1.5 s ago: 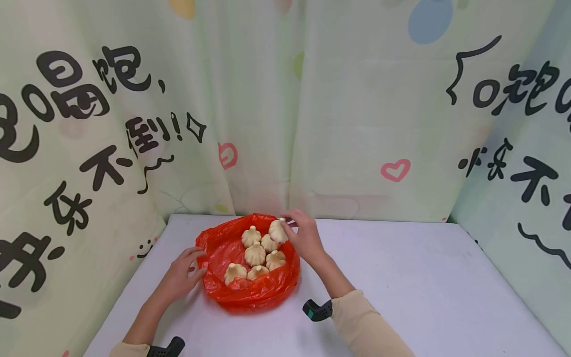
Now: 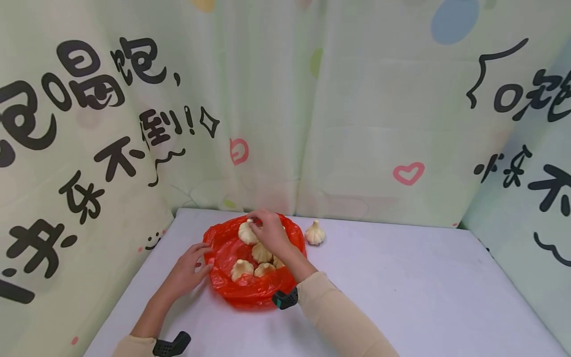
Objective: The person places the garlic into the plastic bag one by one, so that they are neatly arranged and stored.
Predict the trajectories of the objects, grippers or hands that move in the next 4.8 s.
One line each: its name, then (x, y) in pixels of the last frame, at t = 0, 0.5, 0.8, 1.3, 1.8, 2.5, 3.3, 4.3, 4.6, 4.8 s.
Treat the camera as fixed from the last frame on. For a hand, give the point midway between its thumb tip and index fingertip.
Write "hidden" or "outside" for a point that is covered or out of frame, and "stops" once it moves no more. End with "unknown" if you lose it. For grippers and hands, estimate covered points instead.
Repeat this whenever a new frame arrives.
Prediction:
white garlic bulb: (247, 233) (243, 236) (241, 237) (237, 239) stops
right hand: (256, 220) (253, 223) (250, 224) (246, 226) (245, 227) (265, 221) (310, 219) (322, 223) stops

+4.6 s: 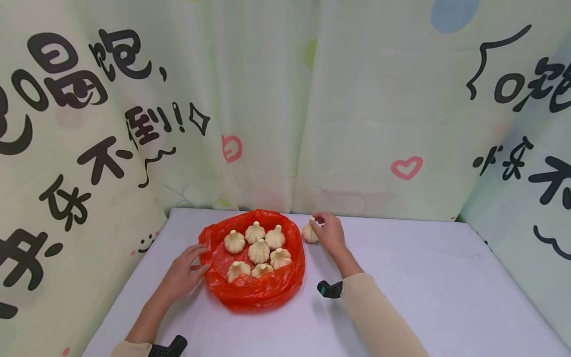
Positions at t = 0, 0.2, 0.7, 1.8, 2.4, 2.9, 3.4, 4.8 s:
white garlic bulb: (310, 233) (311, 233) (310, 232) (298, 225) (269, 228) (247, 236) (235, 244) (219, 261)
right hand: (319, 219) (318, 220) (318, 219) (307, 212) (278, 214) (255, 223) (242, 231) (227, 248)

